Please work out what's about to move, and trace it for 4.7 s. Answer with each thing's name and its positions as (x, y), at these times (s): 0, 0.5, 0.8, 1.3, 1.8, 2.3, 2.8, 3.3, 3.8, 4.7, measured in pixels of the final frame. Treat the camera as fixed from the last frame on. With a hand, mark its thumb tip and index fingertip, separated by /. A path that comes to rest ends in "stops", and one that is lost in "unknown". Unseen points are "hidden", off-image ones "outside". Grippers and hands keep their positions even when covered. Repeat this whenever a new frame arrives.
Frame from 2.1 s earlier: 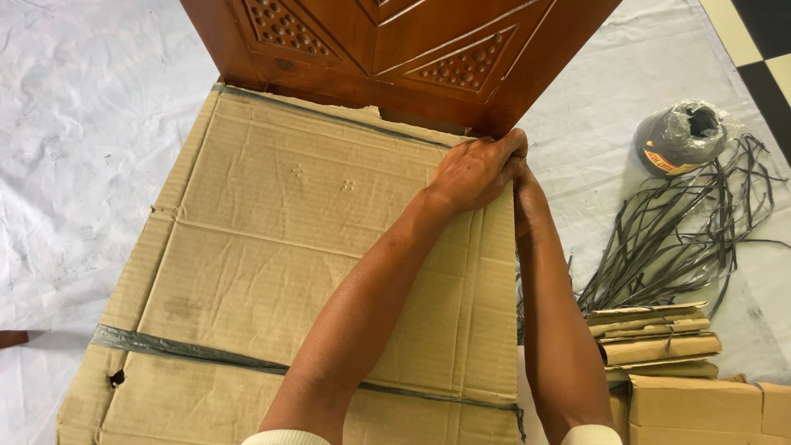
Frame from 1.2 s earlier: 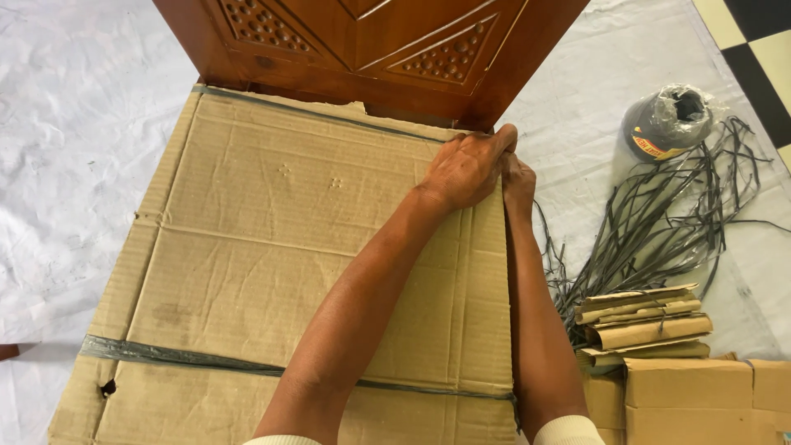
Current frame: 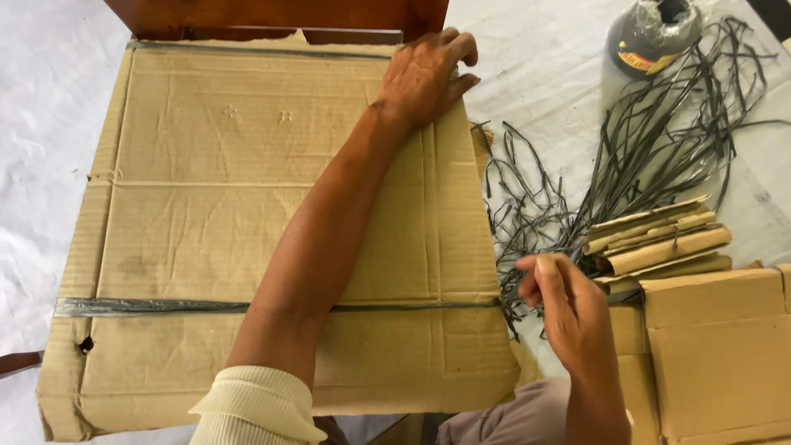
black plastic twine strand: hidden hidden hidden hidden hidden hidden hidden (568, 292) (470, 343) (452, 402)
left hand: (476, 77)/(466, 61) (484, 96)/(487, 67) (479, 204)/(481, 187) (444, 424)/(446, 416) (418, 409)/(417, 396) (415, 386)/(427, 351) (404, 395)/(418, 357) (401, 398)/(420, 359) (407, 372)/(414, 345) (311, 376)/(327, 363)
right hand: (550, 259)/(524, 266) (471, 429)/(480, 380) outside/(485, 400) (530, 431)/(545, 393) (483, 390)/(488, 363) (511, 346)/(522, 333) (542, 299)/(552, 292) (557, 300)/(556, 297) (451, 375)/(451, 369) (368, 410)/(365, 401)

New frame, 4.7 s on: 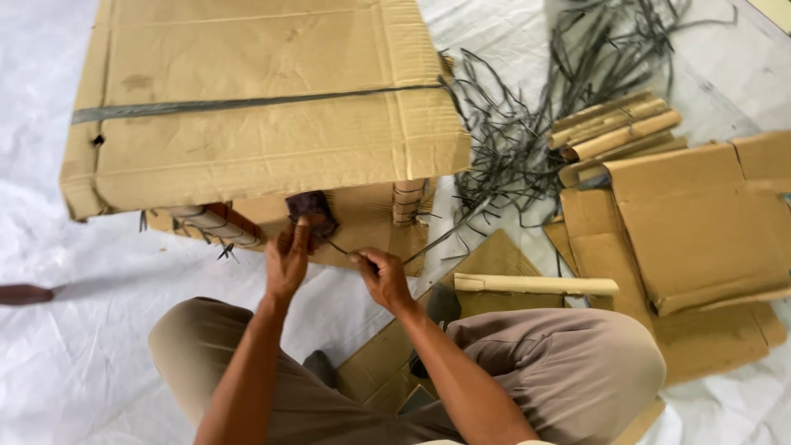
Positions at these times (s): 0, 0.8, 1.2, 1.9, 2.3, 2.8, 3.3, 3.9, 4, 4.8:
black plastic twine strand: (428, 247) (388, 260) (338, 229) (401, 226) (263, 210) (371, 203) (317, 217) (222, 224) (221, 221) (253, 252)
left hand: (304, 218)/(318, 220) (131, 215)/(145, 215) (187, 182)/(201, 181) (227, 203)/(228, 189) (86, 219)/(115, 205) (245, 237)/(275, 259) (387, 233)/(380, 260) (275, 192)/(292, 200) (322, 196)/(329, 206) (344, 190)/(345, 203)
right hand: (355, 257)/(353, 256) (331, 233)/(328, 231) (262, 195)/(263, 191) (278, 192)/(284, 192) (268, 224)/(271, 221) (427, 217)/(429, 225) (392, 240)/(401, 240) (414, 206)/(421, 212) (409, 204)/(411, 209) (433, 213)/(437, 207)

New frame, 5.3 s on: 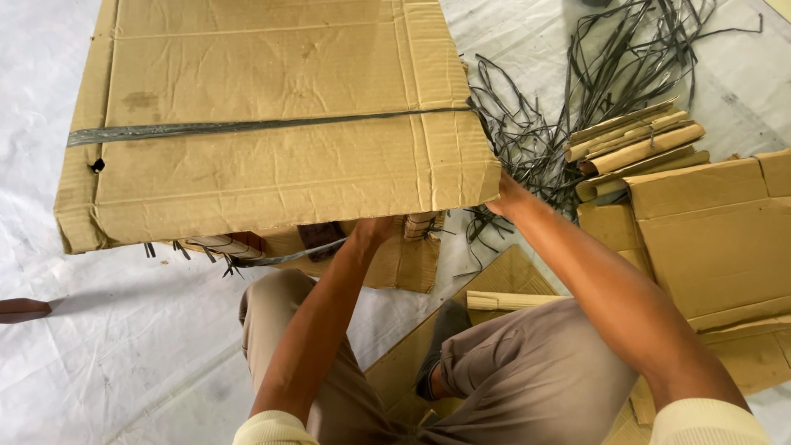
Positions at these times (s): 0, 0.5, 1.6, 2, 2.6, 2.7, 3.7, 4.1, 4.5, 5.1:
black plastic twine strand: (290, 256) hidden (42, 165) (134, 65) (232, 71) (238, 74) (248, 74) stops
left hand: (390, 204)/(390, 196) (337, 214)/(337, 215) outside unknown
right hand: (458, 169)/(446, 156) (486, 136)/(475, 129) (421, 103)/(434, 65) (423, 103)/(435, 64) (472, 65)/(468, 63) (472, 63)/(470, 65) (493, 68)/(527, 38) (455, 53)/(460, 54) (451, 47)/(456, 54) (452, 55)/(447, 70)

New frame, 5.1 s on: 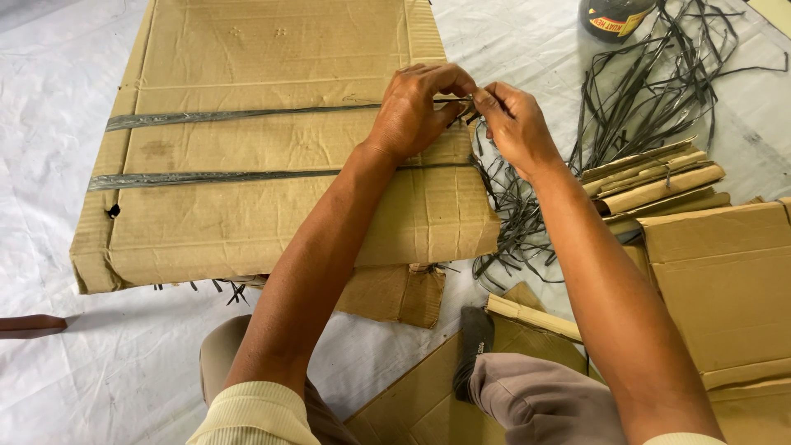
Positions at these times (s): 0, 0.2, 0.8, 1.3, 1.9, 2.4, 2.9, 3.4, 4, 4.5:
left hand: (466, 105)/(467, 91) (473, 111)/(478, 97) (464, 86)/(449, 90) (464, 82)/(453, 87) (463, 113)/(457, 105) (461, 109)/(452, 103) (460, 110)/(451, 105) (459, 109)/(450, 102) (456, 105)/(455, 99) (453, 114)/(451, 105)
right hand: (475, 94)/(469, 106) (480, 94)/(470, 103) (470, 109)/(477, 107) (464, 117)/(467, 114) (465, 119)/(471, 109) (468, 118)/(468, 123) (478, 110)/(478, 119) (468, 112)/(464, 111) (467, 119)/(472, 122) (472, 107)/(473, 108)

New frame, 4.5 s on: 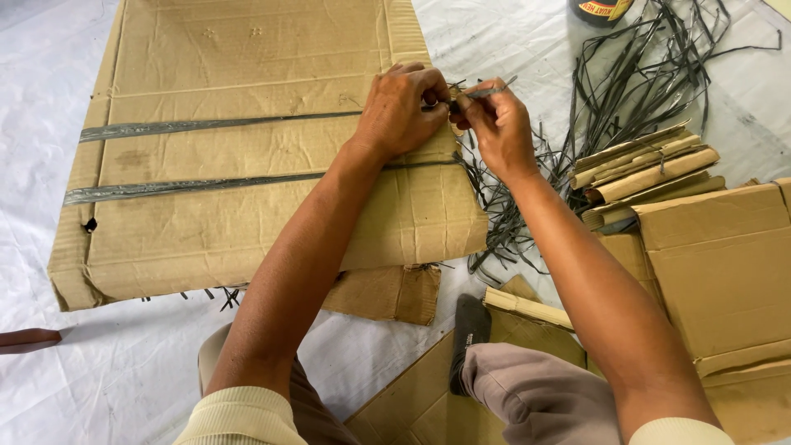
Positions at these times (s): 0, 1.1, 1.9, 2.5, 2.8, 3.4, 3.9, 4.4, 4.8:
black plastic twine strand: (250, 120) (251, 118) (248, 116) (248, 115) (250, 116) (249, 110) (251, 94) stops
left hand: (442, 107)/(439, 98) (440, 101)/(438, 93) (444, 105)/(451, 94) (440, 104)/(438, 100) (438, 103)/(436, 100) (445, 118)/(456, 106) (463, 259)/(488, 245) (421, 344)/(423, 330) (419, 340)/(421, 316)
right hand: (461, 99)/(462, 100) (459, 105)/(455, 99) (460, 104)/(451, 104) (462, 126)/(460, 124) (458, 135)/(459, 133) (467, 165)/(472, 168) (512, 230)/(510, 223) (512, 290)/(518, 284) (491, 282)/(501, 275)

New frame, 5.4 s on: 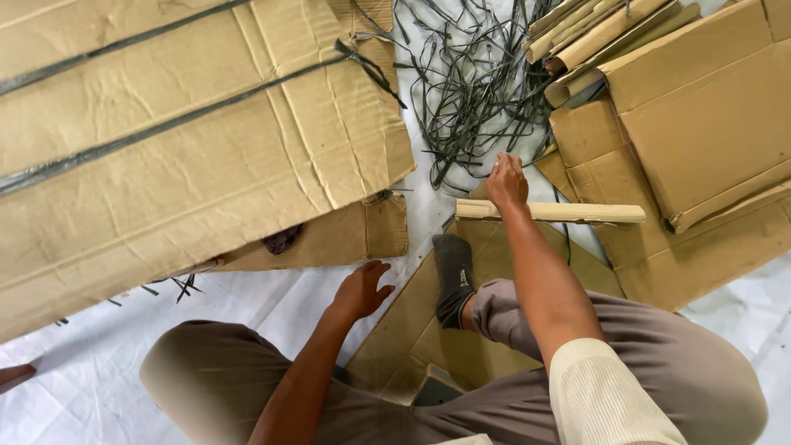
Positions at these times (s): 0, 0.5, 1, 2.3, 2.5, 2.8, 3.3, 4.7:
black plastic twine strand: hidden (518, 130) (449, 156) (269, 266) (298, 239) (318, 222) (254, 248) (227, 245)
left hand: (391, 289)/(388, 265) (393, 286)/(389, 264) (383, 270)/(382, 247) (5, 297)/(25, 278) (66, 267)/(60, 250) (122, 252)/(105, 233) outside (299, 236)/(322, 233)
right hand: (494, 164)/(496, 155) (503, 161)/(502, 149) (441, 184)/(439, 176) (158, 262)/(168, 265) (168, 232)/(178, 222) (153, 225)/(162, 193) (146, 257)/(155, 243) (327, 269)/(350, 261)

